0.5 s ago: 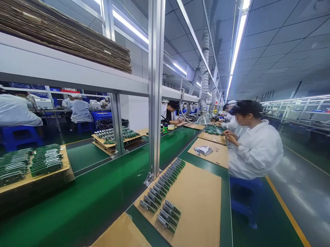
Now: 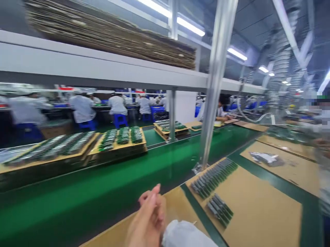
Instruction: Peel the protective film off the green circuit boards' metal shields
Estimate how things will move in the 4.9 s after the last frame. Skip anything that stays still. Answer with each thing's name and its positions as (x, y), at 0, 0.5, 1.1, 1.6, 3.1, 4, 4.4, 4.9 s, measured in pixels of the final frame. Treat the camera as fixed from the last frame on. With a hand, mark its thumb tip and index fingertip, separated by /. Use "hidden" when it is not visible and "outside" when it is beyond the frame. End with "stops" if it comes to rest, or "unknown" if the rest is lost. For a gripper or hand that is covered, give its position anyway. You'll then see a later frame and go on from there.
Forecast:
green circuit board with metal shield: hidden outside (40, 238) outside outside outside outside outside
left hand: (153, 195)/(157, 188) (151, 201)/(155, 190) (59, 229)/(61, 226) outside outside outside outside outside

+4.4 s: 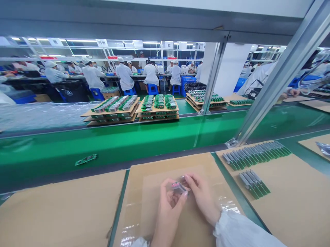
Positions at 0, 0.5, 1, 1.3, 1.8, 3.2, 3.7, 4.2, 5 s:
green circuit board with metal shield: (179, 188) (169, 205) (164, 206) (166, 208) (170, 216) (178, 237) (177, 240) (169, 206) (184, 210)
green circuit board with metal shield: (86, 160) (86, 160) (86, 160) (86, 160) (86, 160) (86, 160) (86, 160) (86, 160) (176, 146)
left hand: (188, 191)/(175, 184) (187, 196)/(186, 193) (184, 194)/(186, 194) (185, 197)/(185, 196) (190, 209)/(193, 218) (193, 231)/(195, 241) (191, 233)/(195, 242) (181, 204)/(180, 207) (189, 214)/(189, 208)
right hand: (185, 174)/(182, 180) (203, 193)/(205, 207) (187, 189)/(187, 194) (188, 191)/(188, 196) (188, 206)/(197, 211) (191, 237)/(204, 231) (191, 238)/(204, 232) (193, 185)/(201, 195) (180, 145)/(181, 144)

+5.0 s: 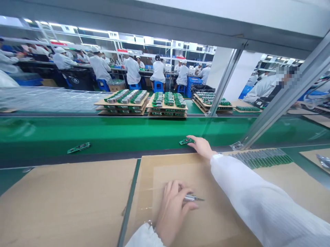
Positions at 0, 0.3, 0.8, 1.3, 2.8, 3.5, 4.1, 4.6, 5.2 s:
green circuit board with metal shield: (186, 141) (189, 139) (204, 174) (186, 183) (195, 188) (196, 193) (194, 213) (195, 203) (194, 198)
small round metal disc: hidden hidden hidden (206, 178) hidden hidden (199, 175) (193, 182) (194, 182)
left hand: (196, 203)/(196, 197) (187, 195)/(196, 193) (192, 196)/(192, 181) (178, 179)/(179, 184) (201, 194)/(187, 174) (203, 198)/(190, 175) (199, 225)/(193, 213) (186, 207)/(191, 202) (185, 198)/(179, 183)
right hand: (188, 142)/(188, 141) (189, 140)/(190, 139) (204, 179)/(197, 174) (206, 174)/(202, 167) (201, 197)/(193, 190) (198, 191)/(192, 193) (202, 175)/(198, 177) (195, 180)/(190, 185) (197, 181)/(192, 184)

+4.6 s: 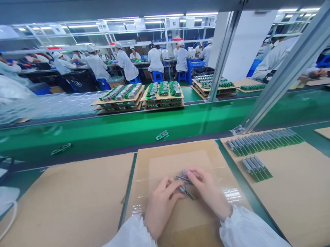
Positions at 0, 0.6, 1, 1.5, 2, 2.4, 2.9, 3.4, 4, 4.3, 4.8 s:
green circuit board with metal shield: (162, 135) (162, 135) (180, 129) (171, 167) (180, 181) (182, 185) (180, 189) (180, 191) (168, 210) (182, 203) (183, 193)
small round metal disc: (185, 172) (186, 172) (195, 161) (190, 168) (184, 179) hidden hidden hidden (193, 166) (192, 166) (186, 172)
left hand: (180, 195)/(185, 190) (179, 187)/(172, 173) (183, 126)/(181, 124) (172, 170)/(172, 158) (183, 188)/(175, 170) (188, 187)/(172, 169) (189, 190)/(176, 171) (186, 191)/(180, 172) (170, 214)/(170, 207) (175, 201)/(181, 200) (178, 201)/(176, 188)
right hand: (186, 170)/(183, 174) (188, 171)/(184, 173) (199, 161)/(194, 162) (194, 173)/(189, 171) (188, 185)/(180, 184) (189, 181)/(180, 181) (188, 182)/(179, 185) (188, 183)/(181, 185) (198, 168)/(192, 168) (196, 167)/(191, 167) (188, 171)/(184, 173)

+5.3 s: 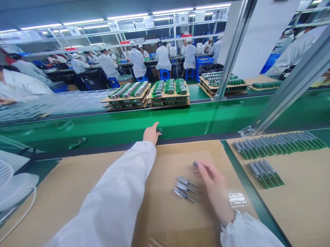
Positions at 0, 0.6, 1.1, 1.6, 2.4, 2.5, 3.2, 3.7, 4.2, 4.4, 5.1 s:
green circuit board with metal shield: (159, 130) (183, 178) (182, 179) (175, 181) (169, 192) (164, 193) (173, 219) (180, 203) (180, 203) (181, 202) (183, 202)
green circuit board with metal shield: (77, 143) (77, 143) (77, 143) (77, 143) (77, 143) (77, 143) (77, 143) (77, 143) (77, 143) (77, 143) (162, 129)
small round metal disc: (195, 164) (189, 173) (187, 178) hidden hidden hidden (190, 174) (188, 173) (184, 176) (184, 177) (195, 167)
left hand: (163, 126)/(161, 123) (180, 179)/(183, 167) (185, 187)/(181, 165) (189, 188)/(178, 167) (189, 196)/(182, 171) (184, 200)/(179, 181) (171, 218)/(176, 217) (176, 200)/(179, 200) (177, 199)/(180, 203) (177, 202)/(179, 198) (164, 127)/(164, 125)
right hand: (200, 165)/(196, 164) (194, 178)/(189, 175) (191, 185)/(185, 183) (190, 180)/(181, 177) (187, 184)/(181, 188) (188, 187)/(183, 190) (194, 176)/(190, 175) (191, 174)/(187, 175) (188, 176)/(184, 177) (188, 177)/(183, 178) (199, 169)/(195, 168)

